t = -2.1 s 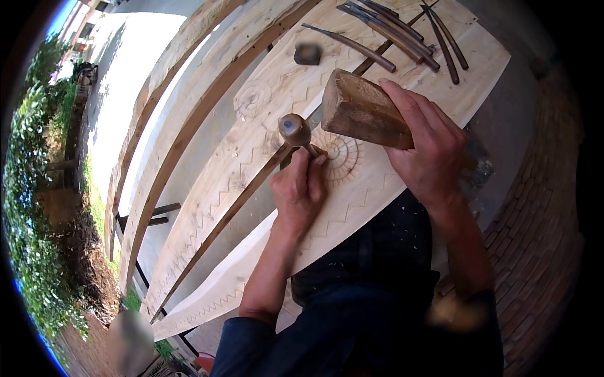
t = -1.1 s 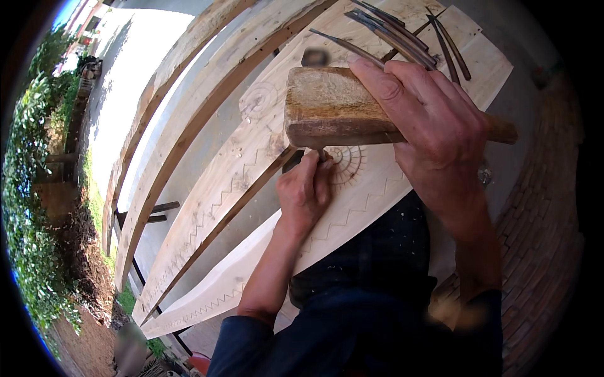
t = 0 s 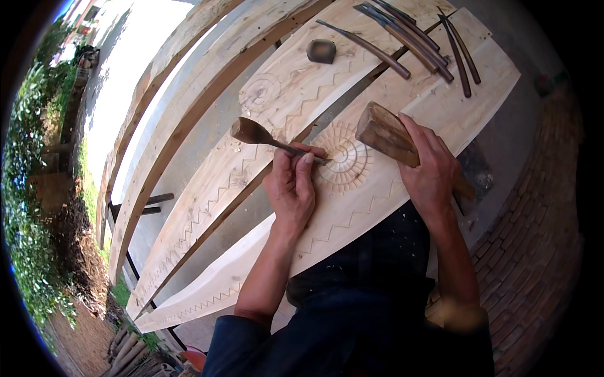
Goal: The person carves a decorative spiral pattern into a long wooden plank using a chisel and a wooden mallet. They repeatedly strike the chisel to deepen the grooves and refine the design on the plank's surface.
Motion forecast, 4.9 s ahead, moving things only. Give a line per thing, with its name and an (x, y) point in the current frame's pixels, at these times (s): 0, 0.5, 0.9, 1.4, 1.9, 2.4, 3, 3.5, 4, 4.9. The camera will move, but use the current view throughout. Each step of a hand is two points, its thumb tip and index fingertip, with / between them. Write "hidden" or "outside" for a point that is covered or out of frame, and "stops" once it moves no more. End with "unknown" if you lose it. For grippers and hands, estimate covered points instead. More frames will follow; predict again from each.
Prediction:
wooden mallet: (398, 143) (398, 141) (397, 140) (396, 140) (455, 80) (400, 98) (437, 111) (413, 122) (417, 115) (474, 174)
chisel with bulbous wooden handle: (278, 144) (301, 139) (314, 140) (312, 139) (320, 142) (327, 147) (232, 148) (246, 143) (245, 135) (408, 147)
left hand: (305, 154)/(307, 148) (318, 155)/(317, 156) (324, 158)/(322, 154) (321, 156)/(322, 157) (321, 156)/(323, 157) (328, 157)/(328, 152) (256, 147)/(258, 142) (261, 142)/(265, 139) (264, 138)/(267, 133) (420, 155)/(419, 144)
right hand: (406, 160)/(403, 114) (406, 159)/(403, 114) (406, 159)/(403, 113) (404, 160)/(402, 112) (420, 111)/(440, 56) (430, 106)/(402, 43) (432, 123)/(440, 84) (402, 135)/(417, 93) (405, 123)/(424, 86) (461, 166)/(467, 155)

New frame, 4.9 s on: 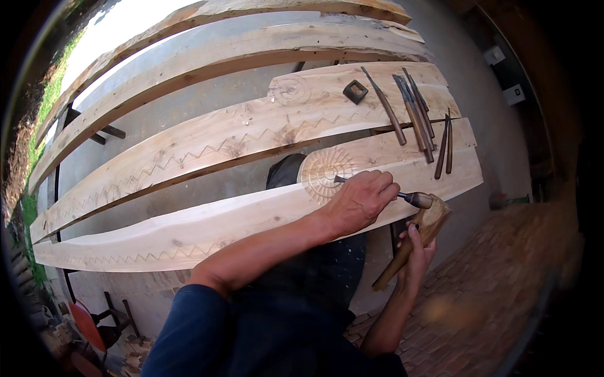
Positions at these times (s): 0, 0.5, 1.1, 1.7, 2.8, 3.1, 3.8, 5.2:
wooden mallet: (420, 234) (447, 224) (465, 221) (455, 222) (465, 175) (465, 173) (457, 174) (455, 179)
chisel with bulbous wooden handle: (387, 191) (381, 186) (377, 186) (378, 191) (383, 212) (381, 213) (382, 210) (368, 211)
left hand: (392, 200)/(396, 192) (392, 198)/(390, 186) (387, 195)/(387, 184) (385, 198)/(389, 190) (382, 221)/(392, 211) (382, 224)/(394, 215) (384, 220)/(392, 209) (385, 241)/(385, 206)
right hand: (413, 224)/(418, 219) (432, 216)/(444, 212) (443, 213)/(465, 210) (437, 216)/(458, 211) (453, 178)/(468, 178) (452, 174)/(468, 177) (464, 172)/(471, 169) (370, 228)/(372, 213)

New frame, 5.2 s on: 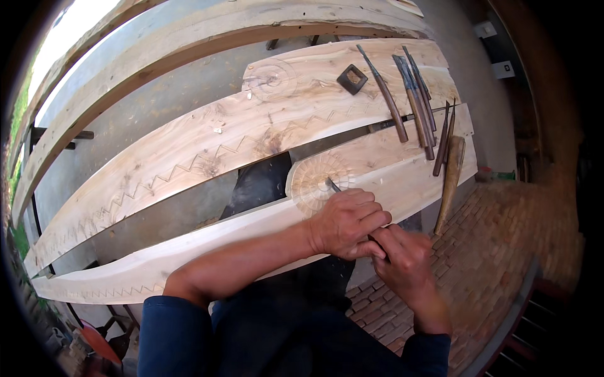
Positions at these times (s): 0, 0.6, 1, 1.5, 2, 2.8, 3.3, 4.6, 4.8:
chisel with bulbous wooden handle: (366, 226) (365, 222) (361, 210) (366, 226) (369, 227) (436, 116) (401, 117) (407, 124) (407, 124)
left hand: (385, 262)/(384, 219) (384, 264)/(385, 223) (382, 250)/(381, 203) (381, 264)/(378, 224) (383, 261)/(384, 224) (370, 234)/(373, 228) (366, 237)/(366, 230) (364, 242)/(366, 237) (363, 240)/(365, 235)
right hand: (368, 243)/(371, 230) (367, 245)/(372, 226) (371, 231)/(371, 222) (368, 242)/(371, 229) (369, 240)/(372, 229) (425, 143)/(427, 133) (409, 135)/(412, 123) (394, 175)/(398, 166) (392, 174)/(397, 165)

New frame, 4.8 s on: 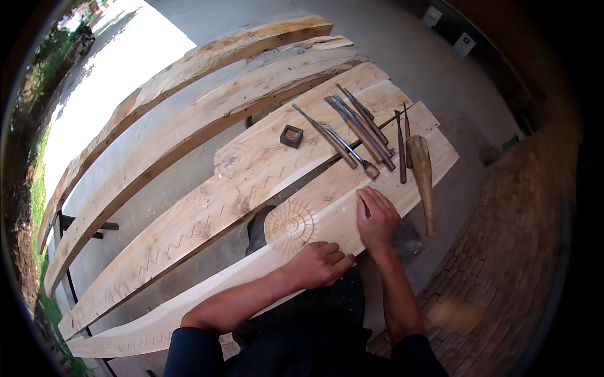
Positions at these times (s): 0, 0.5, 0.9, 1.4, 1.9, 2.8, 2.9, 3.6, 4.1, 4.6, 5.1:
chisel with bulbous wooden handle: (351, 151) (355, 154) (365, 142) (328, 146) (313, 110) (453, 256) (448, 260) (364, 267) (321, 222) (248, 217) (251, 208)
left hand: (350, 265)/(349, 261) (352, 263)/(349, 260) (355, 263)/(351, 260) (355, 263)/(350, 259) (355, 264)/(349, 261) (352, 262)/(348, 259) (351, 262)/(348, 259) (352, 274)/(360, 251) (327, 237)/(331, 221) (273, 210)/(273, 203) (274, 204)/(277, 199)
right hand: (362, 199)/(363, 190) (369, 162)/(370, 166) (372, 151)/(376, 152) (335, 149)/(337, 142) (309, 99)/(315, 90) (443, 243)/(451, 233) (438, 248)/(446, 237) (356, 291)/(378, 260) (342, 272)/(361, 245) (191, 228)/(202, 215) (186, 225)/(210, 210)

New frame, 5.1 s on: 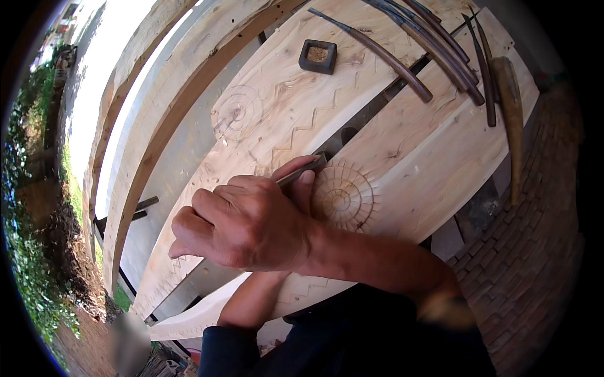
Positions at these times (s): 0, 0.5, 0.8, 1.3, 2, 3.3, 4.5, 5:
chisel with bulbous wooden handle: (276, 185) (277, 179) (278, 179) (279, 178) (280, 178) (279, 178) (291, 242) (403, 204)
left hand: (311, 167)/(315, 156) (312, 165)/(316, 156) (316, 165)/(321, 158) (315, 165)/(320, 158) (316, 165)/(321, 159) (313, 166)/(317, 158) (323, 193)/(329, 168) (367, 209)/(370, 163)
right hand: (188, 242)/(208, 222) (190, 236)/(207, 211) (189, 231)/(208, 210) (187, 225)/(210, 206) (187, 226)/(210, 208) (187, 221)/(210, 210) (225, 233)/(267, 232) (501, 259)/(436, 262)

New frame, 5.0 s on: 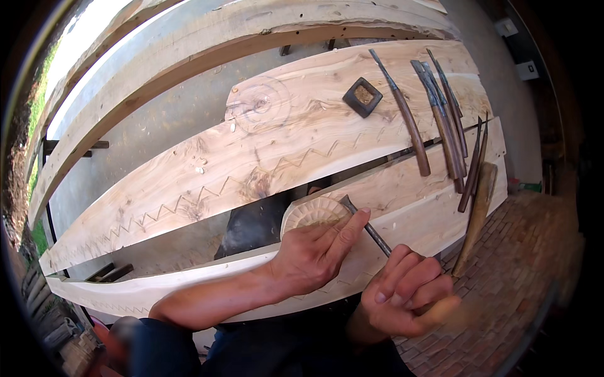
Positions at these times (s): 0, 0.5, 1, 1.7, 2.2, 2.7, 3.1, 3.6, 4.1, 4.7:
chisel with bulbous wooden handle: (388, 252) (381, 244) (379, 240) (383, 251) (374, 254) (371, 252) (371, 250) (378, 241) (374, 242) (375, 262)
left hand: (340, 244)/(366, 208) (336, 238)/(362, 201) (338, 237)/(362, 198) (352, 243)/(374, 210) (348, 246)/(370, 216) (347, 244)/(367, 216) (347, 243)/(365, 214) (348, 239)/(367, 208) (344, 245)/(363, 206) (348, 255)/(368, 227)
right hand: (463, 306)/(408, 303) (459, 292)/(404, 301) (454, 290)/(399, 290) (444, 328)/(398, 305) (415, 331)/(378, 306) (408, 323)/(374, 303) (410, 319)/(375, 300) (444, 300)/(396, 287) (437, 304)/(390, 291) (395, 338)/(375, 315)

